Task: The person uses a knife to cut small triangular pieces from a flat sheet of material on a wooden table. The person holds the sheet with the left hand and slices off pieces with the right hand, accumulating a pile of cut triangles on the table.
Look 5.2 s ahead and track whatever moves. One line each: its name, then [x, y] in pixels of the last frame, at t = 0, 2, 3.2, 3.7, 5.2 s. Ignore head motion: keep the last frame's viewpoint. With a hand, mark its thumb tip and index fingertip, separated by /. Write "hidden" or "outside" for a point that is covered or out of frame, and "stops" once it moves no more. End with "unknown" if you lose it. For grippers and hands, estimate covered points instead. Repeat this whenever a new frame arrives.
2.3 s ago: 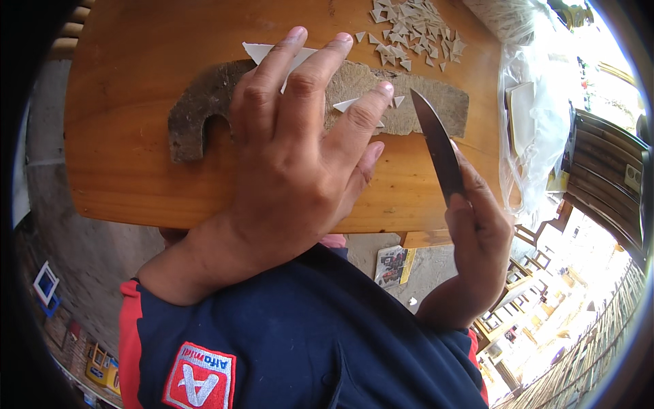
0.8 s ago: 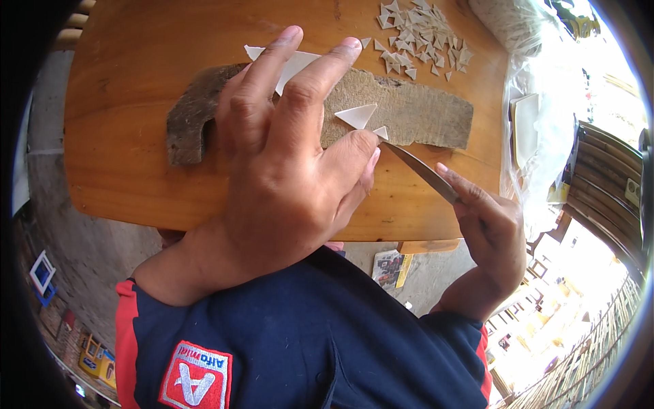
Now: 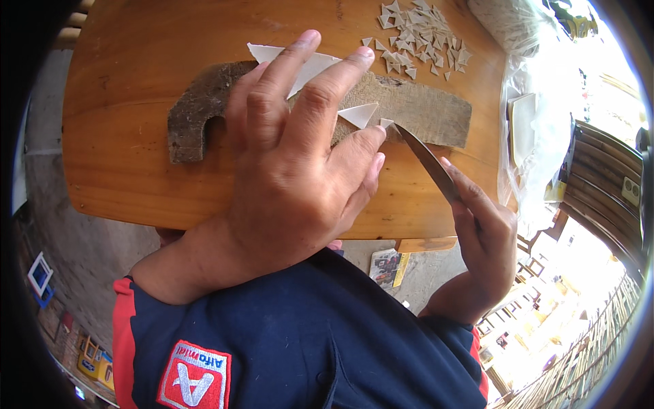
dark-bladed knife: [437, 174] [428, 172] [418, 148] [416, 152] [408, 155]
medium pale triangular piece: [360, 115] [360, 115] [369, 111] stops
left hand: [354, 153]/[363, 132] [346, 139]/[356, 121] [336, 129]/[347, 108] [332, 131]/[349, 115] [348, 144]/[356, 133]
right hand: [459, 201]/[449, 165] [457, 204]/[438, 162] [437, 182]/[427, 135] [439, 189]/[424, 145] [432, 196]/[416, 140]

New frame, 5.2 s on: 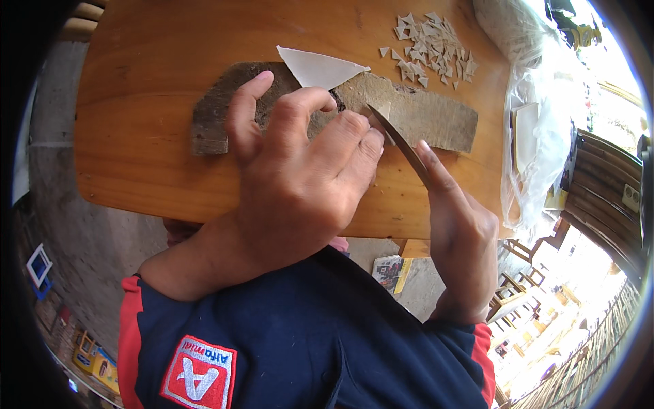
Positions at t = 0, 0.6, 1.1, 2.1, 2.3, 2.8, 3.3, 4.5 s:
dark-bladed knife: [413, 158] [430, 174] [436, 163] [427, 155] [424, 153] [427, 150] [437, 159] [413, 145]
left hand: [357, 147]/[365, 136] [360, 143]/[376, 111] [360, 148]/[375, 125] [355, 143]/[373, 116] [356, 142]/[372, 117] [355, 144]/[371, 119] [354, 141]/[375, 112] [358, 141]/[375, 110]
right hand: [436, 198]/[421, 144] [450, 203]/[442, 162] [454, 194]/[446, 151] [449, 190]/[438, 144] [446, 188]/[433, 143] [456, 184]/[437, 144] [458, 194]/[448, 154] [427, 189]/[424, 134]

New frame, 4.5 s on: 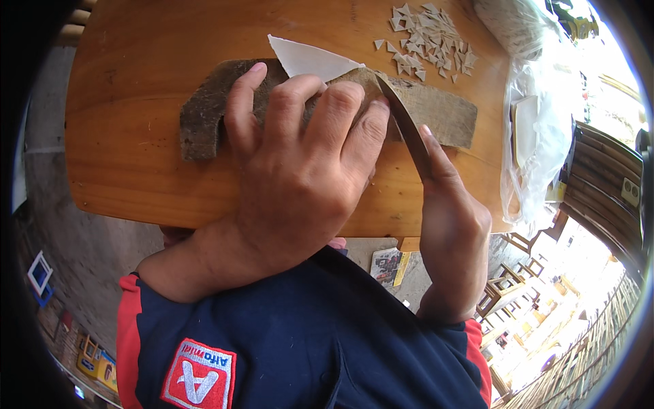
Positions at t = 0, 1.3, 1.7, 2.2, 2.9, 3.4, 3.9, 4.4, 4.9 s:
dark-bladed knife: [412, 140] [449, 141] [492, 104] [473, 104] [452, 151] [430, 136] [430, 133] [430, 130] [445, 141]
medium pale triangular piece: [383, 101] [377, 110] [383, 112] [379, 111] [381, 106] [363, 117] [363, 115] [363, 116] [373, 109]
left hand: [355, 137]/[372, 104] [352, 138]/[369, 110] [356, 139]/[371, 110] [353, 136]/[368, 110] [354, 141]/[372, 111] [343, 142]/[370, 117] [341, 141]/[369, 115] [340, 141]/[370, 116] [346, 135]/[365, 116]
right hand: [427, 185]/[424, 129] [465, 175]/[457, 136] [491, 143]/[490, 112] [501, 135]/[487, 103] [483, 180]/[463, 143] [467, 159]/[442, 120] [470, 159]/[441, 118] [473, 160]/[441, 113] [469, 166]/[450, 125]

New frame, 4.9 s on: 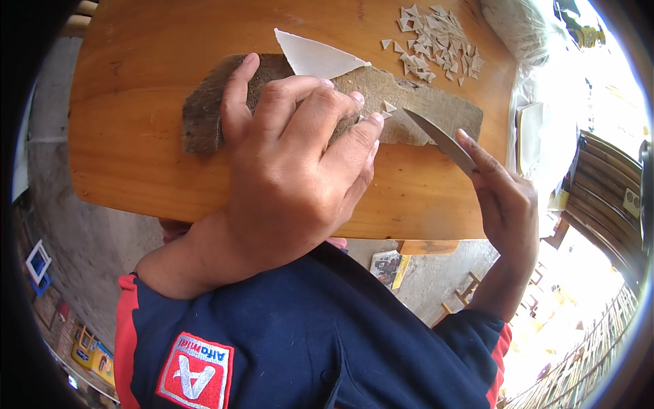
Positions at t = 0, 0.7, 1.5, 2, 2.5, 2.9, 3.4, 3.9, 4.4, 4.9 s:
dark-bladed knife: [452, 149] [481, 112] [439, 167] [446, 175] [404, 165] [401, 157] [399, 149] [403, 183] [420, 197] [408, 178]
large white triangular sheet: [315, 56] [325, 54] [331, 53] stops
small pale triangular offcut: hidden hidden [371, 126] [386, 118] [387, 109] [393, 111] [392, 115] [400, 119] [405, 118] [400, 113]
left hand: [352, 140]/[372, 122] [355, 145]/[368, 125] [350, 131]/[354, 117] [365, 117]/[365, 112] [352, 135]/[373, 110] [353, 144]/[383, 120] [355, 149]/[385, 124] [351, 146]/[386, 123] [370, 156]/[397, 121] [364, 155]/[394, 121]
right hand: [475, 176]/[458, 134] [489, 143]/[485, 104] [440, 198]/[443, 166] [442, 205]/[446, 175] [408, 211]/[425, 147] [398, 216]/[427, 144] [383, 229]/[421, 147] [407, 247]/[424, 174] [429, 250]/[435, 182] [413, 235]/[423, 166]

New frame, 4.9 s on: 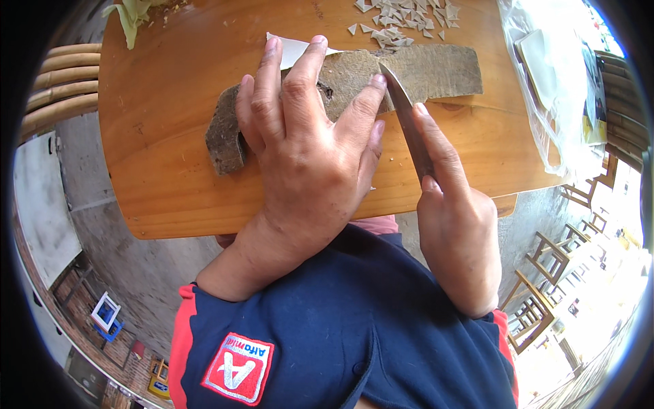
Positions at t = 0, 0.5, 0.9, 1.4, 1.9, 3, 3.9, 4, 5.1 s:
dark-bladed knife: [412, 134] [398, 110] [441, 143] [464, 117] [480, 63] [433, 104] [433, 111] [443, 104] [439, 66]
large white triangular sheet: [293, 52] [293, 52] [293, 52] [293, 52] [293, 52] [293, 52] [293, 52] [293, 52] [332, 71]
small pale triangular offcut: [379, 77] [380, 76] [388, 80] [377, 85] [376, 82] [377, 91] [381, 81] [390, 73] hidden
left hand: [363, 124]/[375, 85] [360, 121]/[377, 83] [362, 123]/[381, 82] [351, 116]/[363, 82] [348, 113]/[361, 82] [349, 123]/[365, 100] [330, 106]/[341, 77] [330, 106]/[341, 77] [323, 82]/[324, 74]
right hand: [437, 190]/[419, 117] [422, 198]/[403, 118] [464, 184]/[450, 118] [499, 143]/[466, 95] [509, 94]/[481, 49] [492, 136]/[439, 91] [484, 133]/[441, 95] [488, 123]/[448, 83] [451, 94]/[447, 60]

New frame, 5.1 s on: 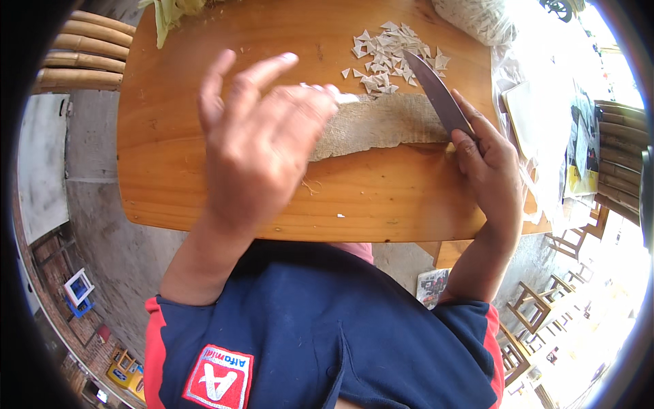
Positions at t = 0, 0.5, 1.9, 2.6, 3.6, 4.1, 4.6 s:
dark-bladed knife: [447, 106] [442, 125] [389, 174] [384, 159] [396, 200] [395, 175] [391, 174]
large white triangular sheet: [332, 96] [346, 127] [382, 129] [377, 127] [373, 123] stops
left hand: [322, 107]/[324, 98] [344, 156]/[352, 142] [337, 185]/[360, 155] [335, 180]/[357, 149] [333, 174]/[358, 144] stops
right hand: [454, 137]/[456, 100] [452, 157]/[453, 116] [401, 231]/[399, 157] [392, 235]/[388, 165] [419, 264]/[407, 197] [420, 240]/[406, 173] [418, 236]/[401, 166]

